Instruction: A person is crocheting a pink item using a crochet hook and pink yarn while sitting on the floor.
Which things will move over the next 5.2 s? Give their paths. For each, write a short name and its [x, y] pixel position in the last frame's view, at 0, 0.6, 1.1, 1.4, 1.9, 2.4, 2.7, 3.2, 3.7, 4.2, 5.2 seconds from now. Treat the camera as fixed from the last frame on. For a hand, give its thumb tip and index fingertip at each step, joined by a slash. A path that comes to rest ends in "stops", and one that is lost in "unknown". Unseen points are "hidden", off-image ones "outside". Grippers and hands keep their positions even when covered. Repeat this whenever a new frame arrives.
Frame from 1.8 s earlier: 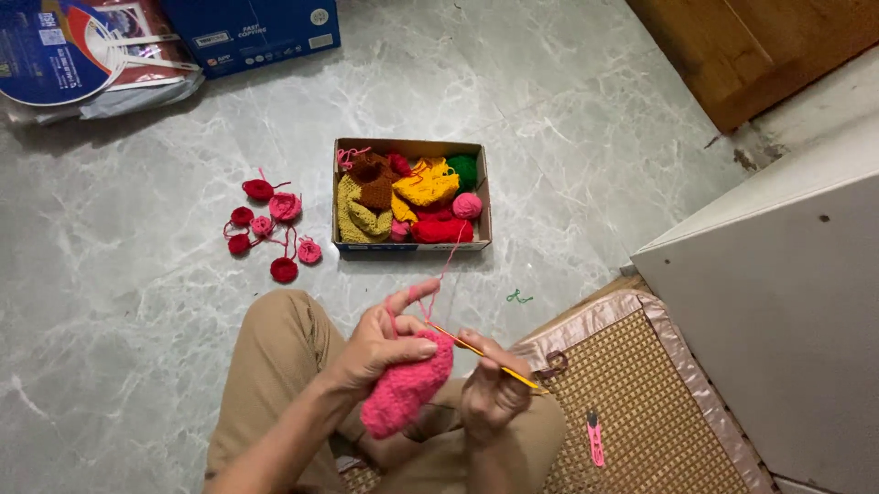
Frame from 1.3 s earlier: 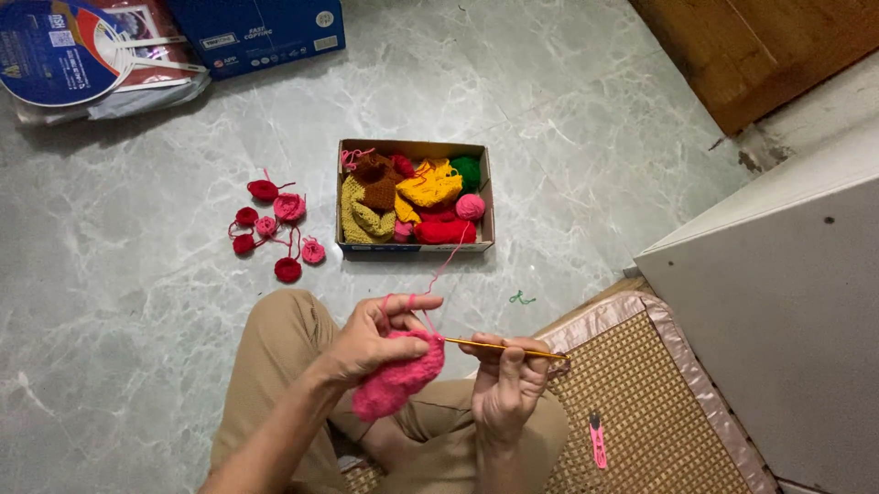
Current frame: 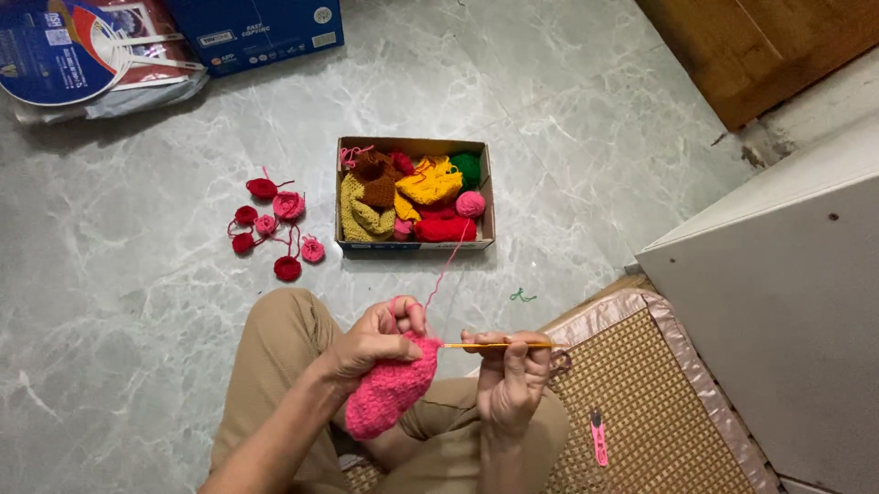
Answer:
pink crocheted piece: [390, 388] [440, 392] [418, 386] [418, 383] [418, 384] [430, 382] [441, 364] [404, 372] [421, 382] [396, 383] [441, 374]
gold crochet hook: [500, 346] [484, 351] [507, 345] [515, 360] [470, 356] [493, 357] [466, 349] [506, 356] [466, 348] [495, 345] [474, 338]
left hand: [415, 355]/[418, 329] [452, 368]/[439, 289] [437, 357]/[441, 299] [437, 353]/[437, 302] [433, 352]/[431, 283] [445, 355]/[441, 282] [452, 343]/[421, 270] [425, 344]/[435, 280] [442, 338]/[440, 277] [418, 347]/[443, 303] [452, 348]/[415, 269]
right hand: [519, 349]/[514, 340] [471, 365]/[482, 356] [517, 345]/[512, 338] [512, 361]/[507, 354] [472, 366]/[477, 357] [503, 365]/[505, 355] [451, 353]/[461, 342] [509, 362]/[511, 355] [455, 348]/[464, 343] [512, 349]/[512, 340] [473, 347]/[480, 334]

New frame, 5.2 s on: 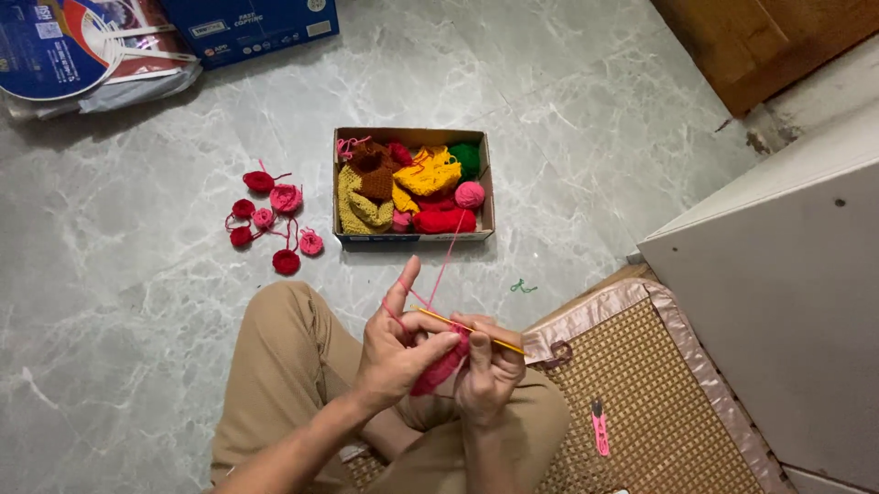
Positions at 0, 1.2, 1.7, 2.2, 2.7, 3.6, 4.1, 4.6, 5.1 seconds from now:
pink crocheted piece: [439, 368] [428, 353] [434, 383] [396, 374] [426, 382] [447, 382] [430, 380] [421, 383] [423, 374]
gold crochet hook: [472, 332] [496, 341] [472, 342] [510, 342] [478, 332] [499, 354] [499, 334] [509, 340] [514, 363]
left hand: [451, 342]/[413, 262] [425, 332]/[429, 273] [451, 344]/[432, 275] [424, 346]/[438, 277] [448, 360]/[451, 277] [462, 357]/[441, 280] [451, 352]/[432, 274] [450, 356]/[447, 283] [446, 345]/[441, 287]
right hand: [472, 341]/[479, 328] [506, 350]/[505, 337] [463, 344]/[473, 341] [516, 347]/[514, 336] [488, 338]/[483, 329] [490, 357]/[497, 353] [511, 338]/[509, 329] [521, 338]/[515, 331] [506, 364]/[506, 357]

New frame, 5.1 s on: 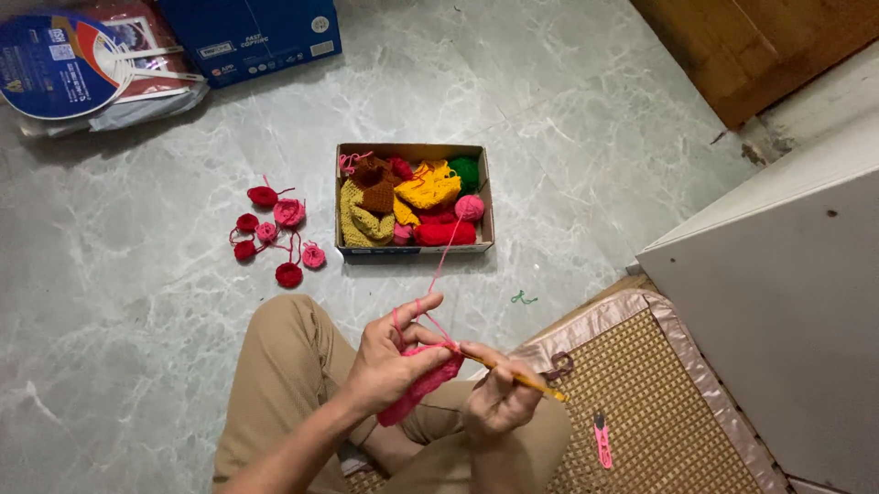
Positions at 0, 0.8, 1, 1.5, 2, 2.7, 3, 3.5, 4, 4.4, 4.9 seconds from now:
pink crocheted piece: [422, 386] [413, 381] [411, 376] [458, 376] [437, 387] [442, 373] [436, 375] [457, 372] [438, 382] [409, 368] [445, 378]
gold crochet hook: [511, 373] [501, 383] [508, 375] [499, 356] [479, 353] [519, 347] [527, 353] [496, 345] [470, 347] [499, 361] [480, 345]
left hand: [444, 356]/[439, 299] [435, 352]/[428, 281] [434, 346]/[439, 281] [472, 360]/[447, 282] [458, 352]/[439, 283] [455, 354]/[447, 277] [452, 349]/[432, 265] [467, 358]/[437, 277] [454, 346]/[424, 276] [428, 341]/[412, 257] [461, 356]/[431, 276]
right hand: [503, 374]/[504, 367] [485, 378]/[493, 373] [499, 375]/[507, 371] [493, 361]/[498, 350] [471, 359]/[478, 353] [523, 350]/[524, 343] [530, 359]/[532, 351] [508, 354]/[511, 343] [457, 371]/[466, 348] [490, 365]/[499, 355] [468, 349]/[476, 339]

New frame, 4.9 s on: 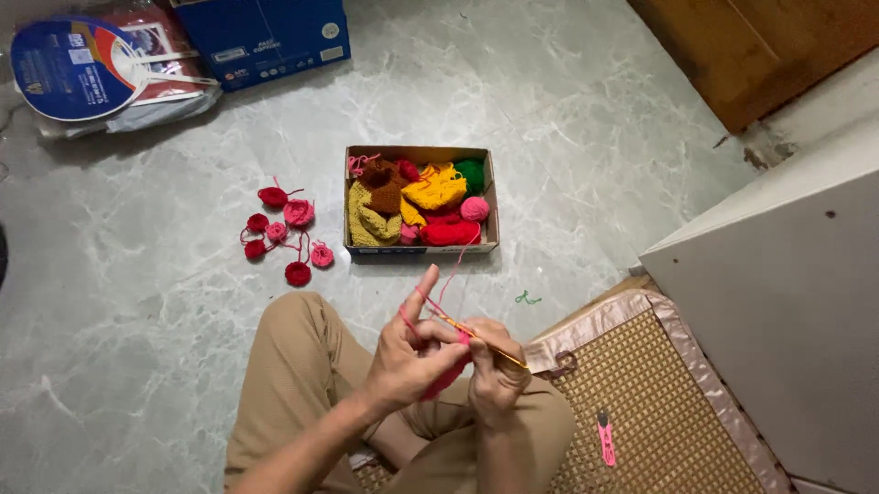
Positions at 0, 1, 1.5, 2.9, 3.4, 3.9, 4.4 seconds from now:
pink crocheted piece: [446, 373] [400, 378] [455, 376] [416, 394] [435, 346] [461, 338] [439, 361]
gold crochet hook: [481, 340] [503, 349] [494, 329] [512, 344] [491, 333] [493, 329] [472, 340]
left hand: [462, 351]/[432, 273] [417, 345]/[445, 288] [454, 366]/[438, 273] [437, 361]/[446, 283] [457, 349]/[434, 270] [473, 351]/[447, 285] [450, 342]/[442, 276]
right hand: [468, 344]/[476, 335] [515, 355]/[513, 346] [506, 337]/[506, 329] [530, 344]/[526, 337] [510, 335]/[506, 322] [510, 335]/[507, 321] [469, 345]/[470, 336]

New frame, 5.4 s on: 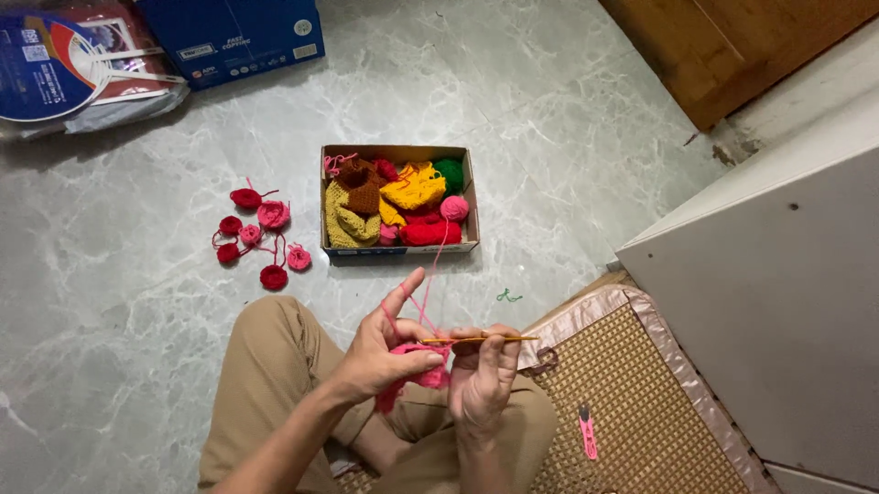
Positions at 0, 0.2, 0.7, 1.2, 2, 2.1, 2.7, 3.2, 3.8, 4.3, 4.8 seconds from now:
pink crocheted piece: [415, 370] [408, 371] [402, 370] [405, 369] [414, 368] [418, 367] [414, 373] [399, 367] [427, 357] [412, 380] [403, 377]
gold crochet hook: [479, 339] [487, 341] [489, 352] [447, 360] [468, 354] [463, 352] [451, 344] [482, 356] [471, 346] [456, 351] [495, 352]
left hand: [433, 362]/[421, 274] [427, 363]/[425, 278] [420, 357]/[421, 282] [428, 345]/[410, 277] [431, 359]/[433, 295] [435, 359]/[434, 289] [434, 347]/[414, 274] [412, 344]/[407, 267] [441, 356]/[409, 276] [429, 360]/[428, 285] [416, 351]/[433, 307]
right hand: [495, 341]/[491, 329] [505, 340]/[499, 330] [485, 353]/[482, 348] [428, 363]/[443, 355] [475, 363]/[474, 352] [457, 358]/[464, 348] [443, 351]/[449, 345] [490, 360]/[492, 354] [470, 356]/[476, 346] [450, 362]/[456, 353] [510, 359]/[505, 348]

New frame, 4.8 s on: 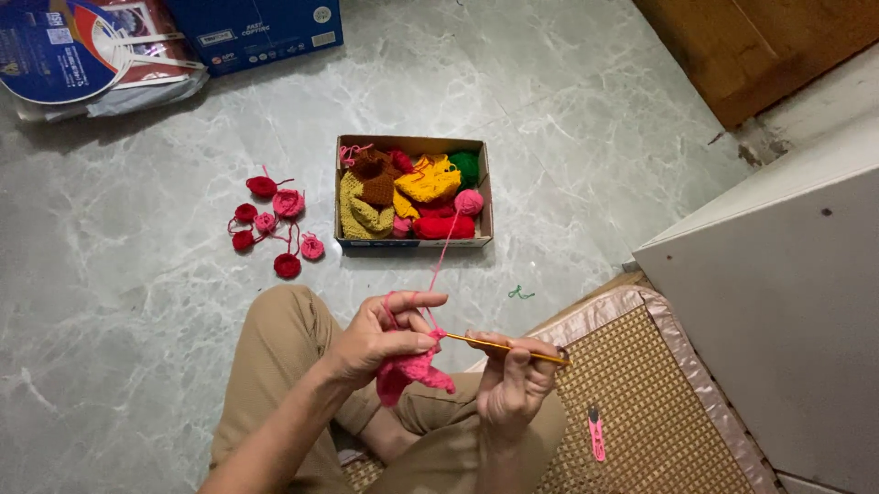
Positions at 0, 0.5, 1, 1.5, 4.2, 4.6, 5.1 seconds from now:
pink crocheted piece: [412, 370] [427, 374] [433, 362] [415, 374] [402, 403] [410, 421] [417, 408]
gold crochet hook: [505, 349] [466, 351] [477, 349] [499, 351] [447, 342] [452, 368] [455, 359]
left hand: [425, 345]/[443, 301] [449, 350]/[445, 277] [445, 350]/[439, 273] [419, 337]/[435, 298] [403, 331]/[411, 328] [416, 358]/[426, 353] [422, 347]/[431, 344]
right hand: [521, 356]/[516, 344] [456, 354]/[462, 349] [472, 356]/[475, 344] [506, 362]/[508, 350] outside outside outside

